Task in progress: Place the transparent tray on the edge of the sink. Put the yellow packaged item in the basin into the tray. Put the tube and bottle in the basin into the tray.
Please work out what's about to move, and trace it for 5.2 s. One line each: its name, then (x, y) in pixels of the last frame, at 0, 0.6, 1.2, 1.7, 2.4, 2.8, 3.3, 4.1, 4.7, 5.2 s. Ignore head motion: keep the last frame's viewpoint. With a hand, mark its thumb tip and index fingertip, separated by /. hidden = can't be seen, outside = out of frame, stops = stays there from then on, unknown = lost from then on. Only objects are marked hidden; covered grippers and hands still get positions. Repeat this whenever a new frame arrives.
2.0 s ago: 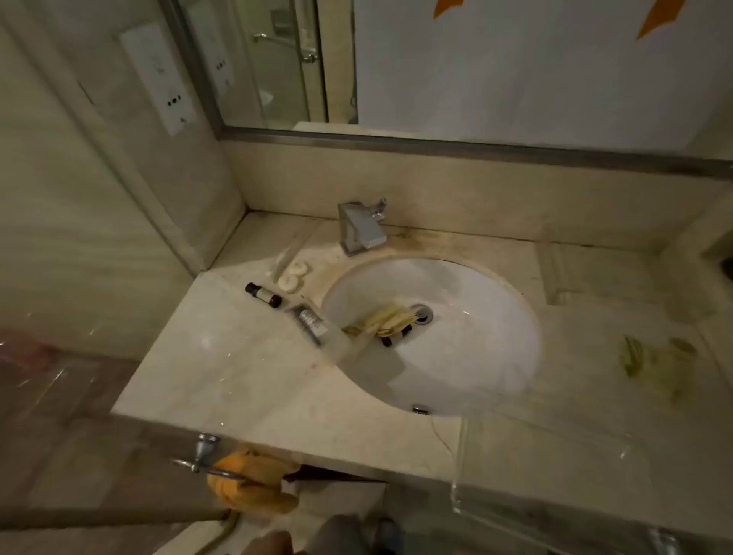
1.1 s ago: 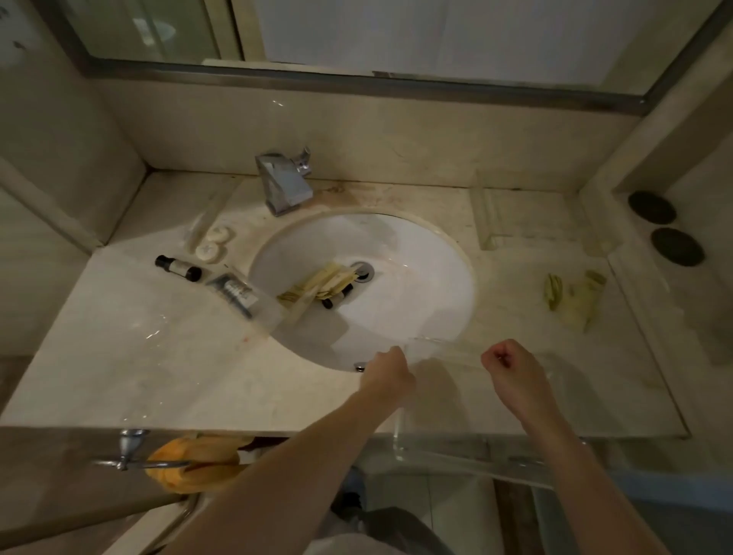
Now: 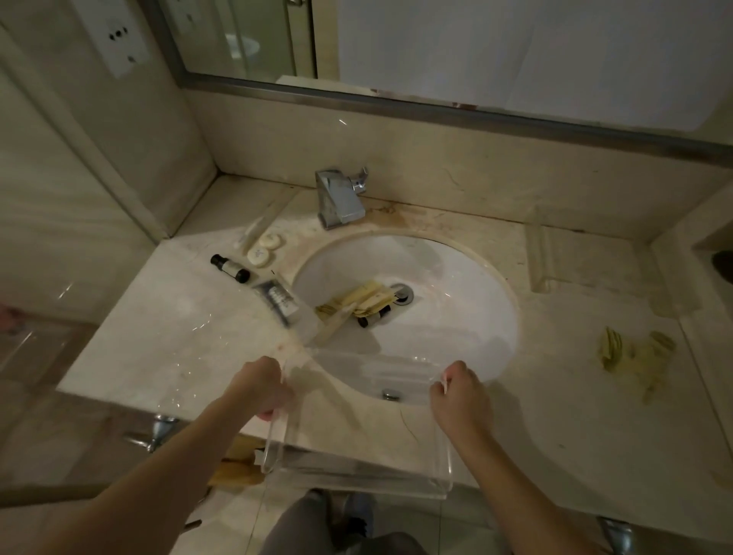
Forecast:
square yellow sachet: (371, 300) (371, 300) (371, 306) (395, 296) (341, 346) (331, 447) (324, 444) stops
square yellow sachet: (374, 303) (374, 303) (374, 306) (401, 294) (393, 312) (384, 358) (336, 396) stops
left hand: (292, 394)/(280, 391) (365, 321)/(364, 323) (359, 313)/(362, 309) (378, 302)/(376, 292) (315, 345)/(317, 329) (309, 430)/(326, 424) (305, 410)/(309, 392) (294, 347)/(291, 344) (255, 320)/(251, 319) (231, 295)/(233, 297)
right hand: (439, 380)/(447, 378) (400, 309)/(397, 304) (392, 298)/(388, 289) (404, 290)/(410, 274) (406, 311)/(413, 312) (395, 355)/(395, 344) (352, 383)/(347, 376) (367, 359)/(377, 362) (406, 312)/(404, 314) (340, 306)/(342, 311)

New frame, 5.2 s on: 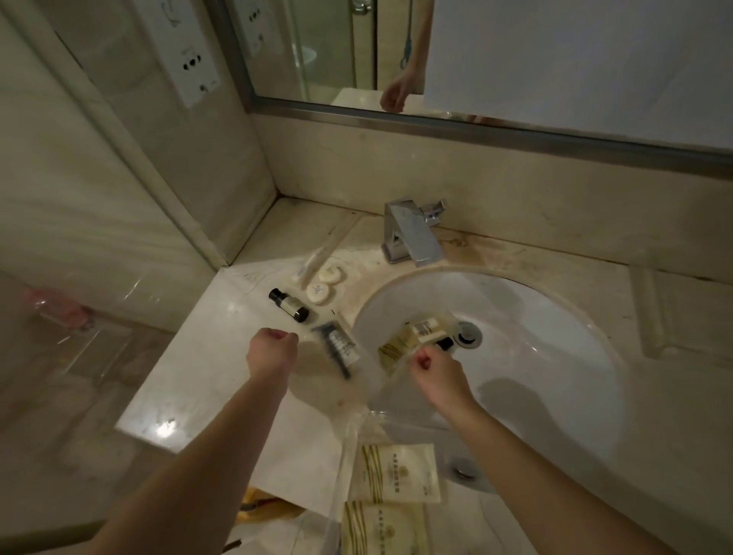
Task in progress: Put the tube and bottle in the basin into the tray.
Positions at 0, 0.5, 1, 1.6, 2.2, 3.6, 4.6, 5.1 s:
razor and tube in clear wrapper: (339, 347) (339, 347) (339, 347) (341, 348) (354, 333) (412, 421) (450, 473) (478, 501)
small white packet: (428, 330) (428, 330) (428, 330) (428, 330) (441, 328) (481, 490) (475, 522) (475, 522)
left hand: (291, 340)/(292, 340) (309, 328)/(309, 325) (309, 317)/(302, 324) (330, 327)/(322, 328) (343, 334)/(344, 327) (372, 424)/(388, 397) (401, 462)/(418, 436) (423, 496)/(422, 467)
right hand: (409, 359)/(410, 366) (419, 354)/(418, 360) (409, 350)/(414, 356) (424, 333)/(433, 343) (449, 344)/(457, 338) (490, 447)/(472, 450) (490, 435)/(469, 451) (532, 497)/(536, 492)

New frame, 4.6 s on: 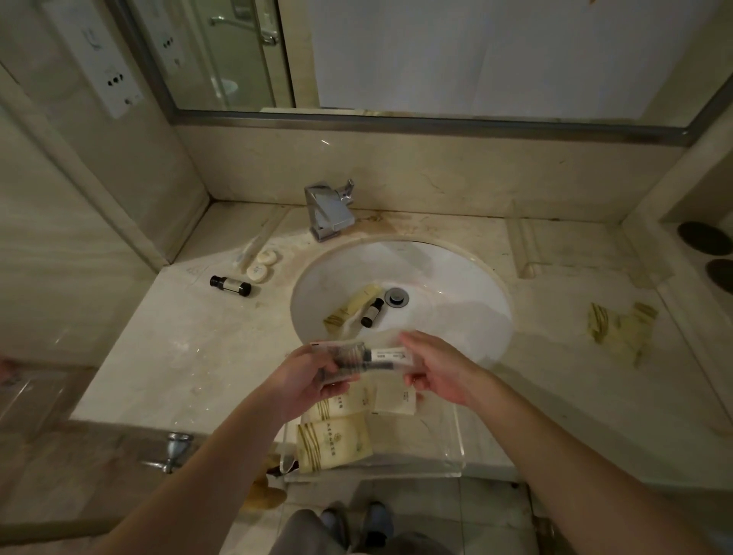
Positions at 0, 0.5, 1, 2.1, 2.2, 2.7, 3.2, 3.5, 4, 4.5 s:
razor and tube in clear wrapper: (366, 358) (388, 373) (394, 391) (420, 424) (422, 423) (431, 430) stops
left hand: (335, 372)/(347, 352) (357, 396)/(351, 371) (353, 402)/(357, 379) (385, 417)/(383, 415) (392, 417)/(384, 413) (429, 443)/(422, 396) (369, 396)/(373, 369) (353, 419)/(366, 393) (343, 465)/(342, 430) (327, 456)/(347, 416)
right hand: (399, 336)/(388, 355) (438, 378)/(438, 370) (447, 382)/(433, 384) (417, 373)/(400, 365) (426, 371)/(407, 361) (421, 391)/(428, 381) (413, 385)/(416, 376) (378, 404)/(370, 385) (380, 403)/(380, 392) (371, 392)/(367, 379)

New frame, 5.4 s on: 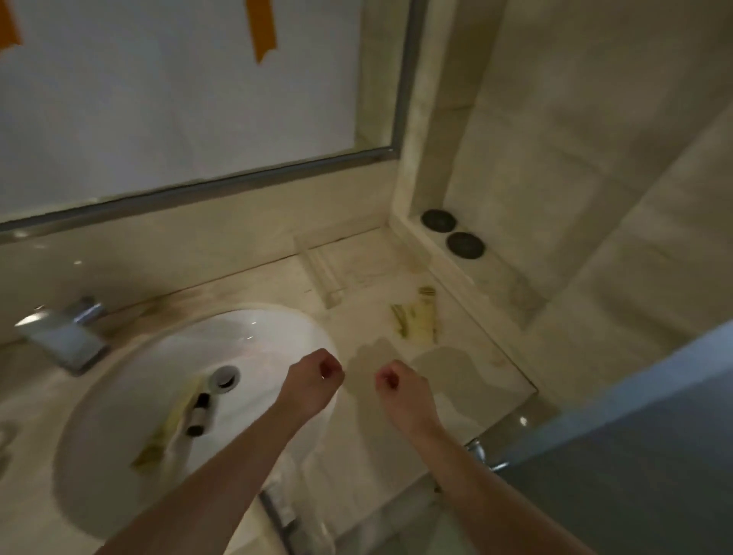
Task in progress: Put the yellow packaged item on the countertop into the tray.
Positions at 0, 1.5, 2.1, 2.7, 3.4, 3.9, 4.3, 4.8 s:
square yellow sachet: (412, 322) (393, 271) (340, 309) (195, 432) outside outside outside outside
square yellow sachet: (418, 326) (396, 275) (346, 315) (239, 354) (194, 538) outside stops
left hand: (339, 375)/(341, 376) (367, 276)/(380, 258) (317, 310)/(328, 294) (167, 431)/(170, 410) outside outside (174, 492)/(159, 501) (210, 390)/(211, 398)
right hand: (378, 379)/(375, 383) (404, 290)/(417, 271) (356, 298)/(362, 289) (257, 348)/(249, 339) (186, 521)/(180, 527) outside/(163, 527) (228, 422)/(238, 424) (372, 358)/(374, 352)

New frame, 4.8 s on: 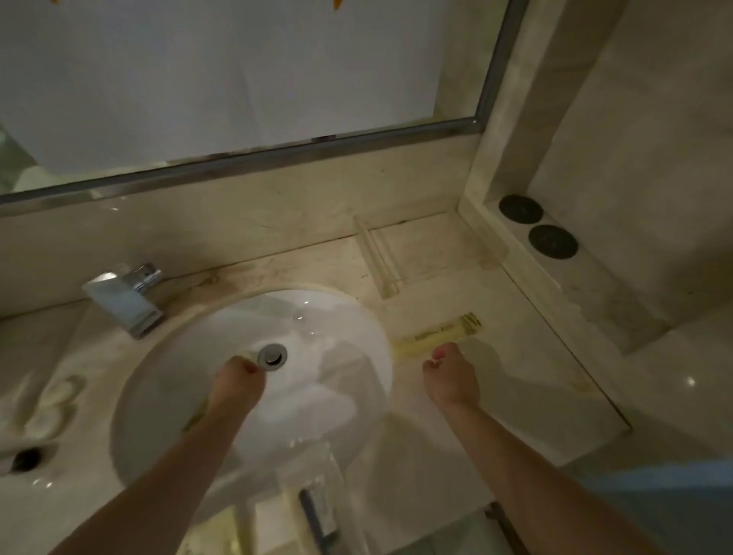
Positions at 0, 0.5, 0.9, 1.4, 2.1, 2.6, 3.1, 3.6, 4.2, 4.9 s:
long yellow packet: (202, 412) (225, 384) (233, 375) (237, 340) (188, 463) (197, 544) outside outside stops
long yellow packet: (438, 335) (427, 339) (426, 350) (350, 353) (259, 415) (248, 457) (262, 464) (264, 472) (224, 524) outside
left hand: (259, 372)/(259, 380) (221, 400)/(202, 393) (229, 395)/(220, 394) (236, 352)/(233, 353) (175, 480)/(191, 444) outside/(180, 539) outside outside outside/(195, 554) outside
right hand: (431, 362)/(434, 354) (441, 341)/(426, 326) (448, 352)/(439, 340) (343, 369)/(364, 352) (277, 412)/(261, 396) (257, 434)/(239, 435) (258, 453)/(240, 447) (258, 456)/(256, 436) (241, 500)/(233, 491) (277, 540)/(271, 542)

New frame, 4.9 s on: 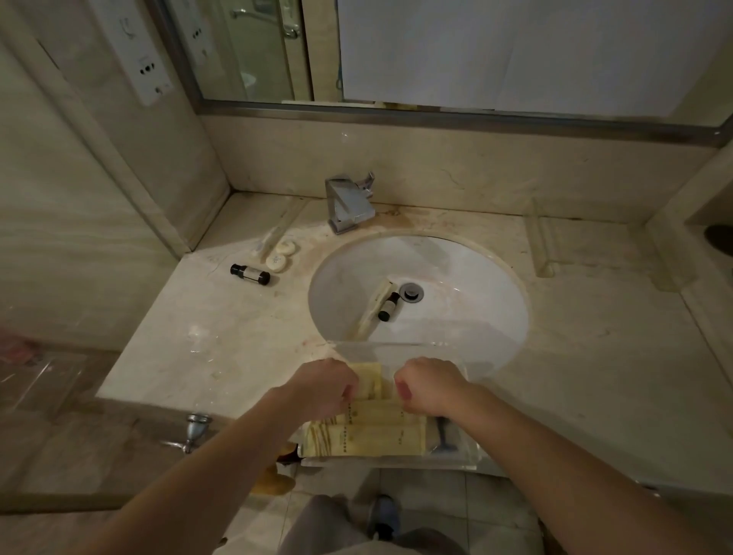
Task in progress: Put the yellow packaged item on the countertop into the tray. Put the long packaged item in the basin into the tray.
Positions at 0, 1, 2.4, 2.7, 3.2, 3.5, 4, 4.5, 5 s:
long white toothbrush packet: (279, 229) (280, 227) (303, 242) (315, 288) (363, 352) (379, 369) (385, 389) (375, 391) (384, 425)
long white toothbrush packet: (374, 310) (376, 303) (391, 296) (418, 311) (450, 313) (433, 319) (417, 334) (436, 335) (411, 349)
left hand: (341, 397)/(349, 395) (260, 241)/(250, 244) (269, 270)/(263, 258) (278, 307)/(287, 300) (313, 370)/(332, 346) (327, 392)/(346, 366) (336, 387)/(347, 366) (326, 384)/(327, 375) (333, 424)/(346, 413)
right hand: (408, 399)/(403, 398) (350, 321)/(352, 313) (392, 301)/(386, 290) (422, 321)/(413, 318) (452, 326)/(451, 324) (440, 337)/(443, 336) (428, 345)/(433, 345) (431, 340)/(428, 328) (432, 332)/(417, 348)

